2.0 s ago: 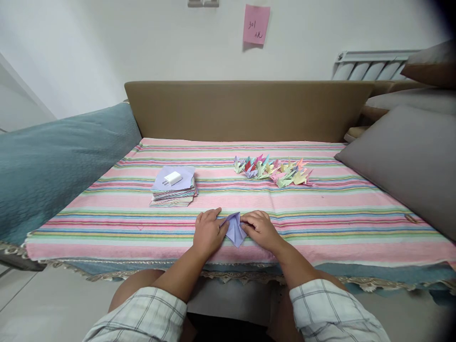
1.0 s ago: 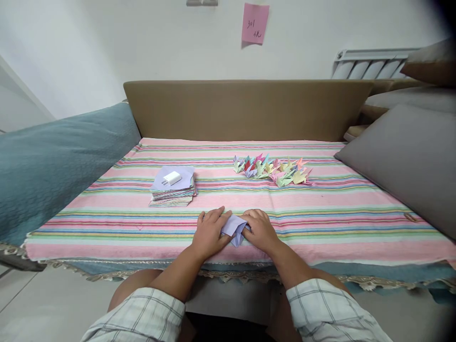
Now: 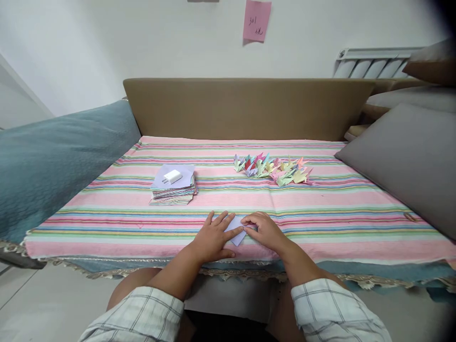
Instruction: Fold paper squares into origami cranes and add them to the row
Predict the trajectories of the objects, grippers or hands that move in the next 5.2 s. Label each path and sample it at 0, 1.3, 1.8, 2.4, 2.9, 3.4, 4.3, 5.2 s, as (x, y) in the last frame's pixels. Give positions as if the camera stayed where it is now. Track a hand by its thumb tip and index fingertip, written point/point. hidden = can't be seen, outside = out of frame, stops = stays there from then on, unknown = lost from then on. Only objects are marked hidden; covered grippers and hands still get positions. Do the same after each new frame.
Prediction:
lavender origami paper: (237, 229) (234, 230) (233, 229) (236, 226) (229, 227) (227, 224) (227, 221) (227, 220)
left hand: (235, 257)/(244, 228) (227, 242)/(231, 229) (228, 240)/(227, 222) (238, 250)/(244, 237) (219, 227)/(222, 229) (211, 223)/(221, 214) (224, 226)/(227, 227) (232, 232)/(231, 227)
right hand: (246, 227)/(242, 225) (240, 224)/(237, 221) (245, 226)/(238, 223) (245, 225)/(238, 223) (241, 226)/(237, 226) (240, 226)/(236, 222) (237, 225)/(235, 220) (237, 225)/(233, 218)

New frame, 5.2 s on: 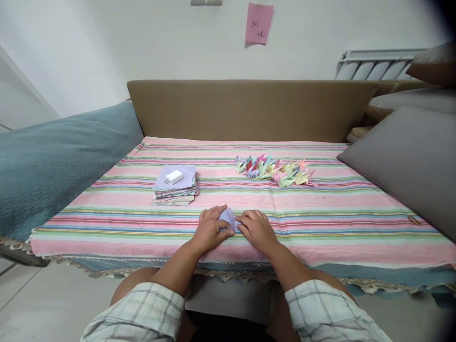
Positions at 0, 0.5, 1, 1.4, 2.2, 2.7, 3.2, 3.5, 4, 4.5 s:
lavender origami paper: (228, 220) (229, 220) (231, 219) (234, 219) (234, 220) (229, 221) (237, 220) (239, 217) (238, 218) (233, 220)
left hand: (233, 233)/(232, 228) (234, 236)/(230, 205) (236, 233)/(234, 218) (236, 232)/(236, 221) (237, 231)/(235, 220) (231, 230)/(224, 226) (235, 230)/(236, 226) (237, 230)/(240, 223) (239, 229)/(241, 227) (235, 229)/(229, 224)
right hand: (238, 225)/(234, 219) (238, 226)/(235, 218) (239, 225)/(237, 221) (241, 225)/(239, 223) (245, 225)/(241, 225) (240, 225)/(238, 224) (244, 225)/(242, 225) (243, 225)/(241, 223) (251, 226)/(241, 221) (240, 229)/(238, 228)

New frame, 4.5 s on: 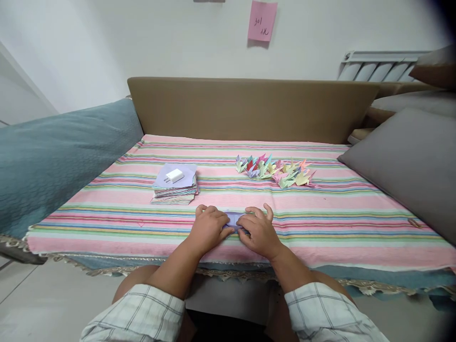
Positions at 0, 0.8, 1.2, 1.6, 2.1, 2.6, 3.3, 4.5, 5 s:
lavender origami paper: (233, 220) (228, 223) (228, 223) (232, 219) (239, 219) (242, 222) (237, 222) (230, 222) (230, 221)
left hand: (235, 229)/(229, 224) (218, 226)/(219, 225) (215, 220)/(219, 225) (236, 232)/(232, 227) (241, 231)/(242, 227) (244, 234)/(241, 230) (232, 225)/(230, 227) (225, 221)/(223, 221) (225, 222)/(221, 220)
right hand: (240, 230)/(238, 228) (238, 230)/(234, 218) (239, 228)/(234, 217) (240, 228)/(234, 216) (255, 221)/(244, 214) (248, 224)/(246, 226) (244, 224)/(245, 228) (235, 224)/(236, 230) (234, 227)/(237, 231)

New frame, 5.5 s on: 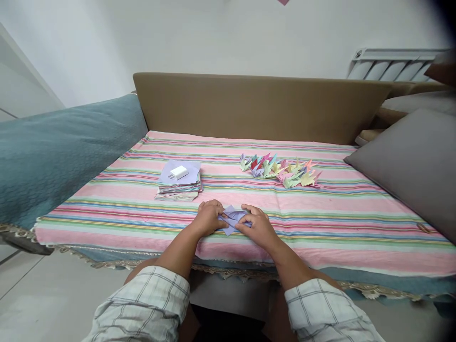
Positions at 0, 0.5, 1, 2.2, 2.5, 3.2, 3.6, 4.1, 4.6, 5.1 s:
left hand: (228, 227)/(227, 220) (223, 225)/(223, 220) (216, 222)/(220, 219) (216, 215)/(214, 212) (218, 223)/(226, 218) (221, 223)/(222, 214) (221, 225)/(225, 223) (228, 222)/(224, 223) (227, 224)/(223, 223) (215, 219)/(216, 214)

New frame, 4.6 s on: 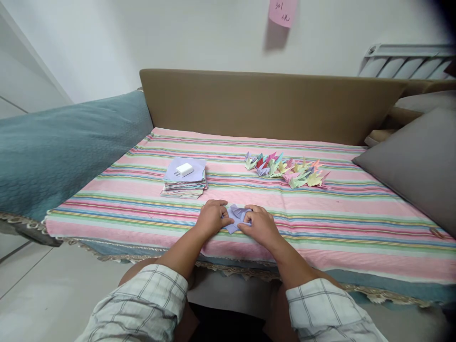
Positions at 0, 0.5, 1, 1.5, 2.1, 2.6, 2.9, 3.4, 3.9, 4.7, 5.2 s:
left hand: (232, 222)/(227, 220) (219, 216)/(221, 212) (227, 233)/(237, 228) (220, 216)/(222, 210) (221, 213)/(222, 216) (219, 219)/(227, 216) (235, 234)/(243, 223) (238, 236)/(244, 226) (238, 236)/(244, 227) (236, 239)/(246, 227) (236, 239)/(247, 226)
right hand: (240, 226)/(245, 226) (241, 225)/(244, 221) (240, 224)/(242, 220) (239, 222)/(238, 220) (242, 225)/(239, 224) (240, 219)/(242, 223) (242, 220)/(242, 221) (253, 219)/(253, 224) (251, 222)/(254, 226) (254, 223)/(257, 227) (254, 225)/(257, 227)

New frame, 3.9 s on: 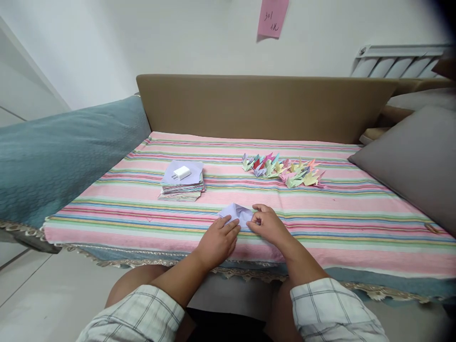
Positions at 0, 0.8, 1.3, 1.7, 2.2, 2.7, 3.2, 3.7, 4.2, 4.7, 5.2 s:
right hand: (249, 223)/(252, 227) (252, 224)/(255, 227) (253, 225)/(255, 228) (248, 222)/(256, 226) (261, 226)/(257, 216) (253, 223)/(252, 218) (248, 224)/(251, 228) (247, 223)/(250, 229) (249, 227)/(253, 222) (256, 226)/(254, 216) (252, 206)/(246, 205)

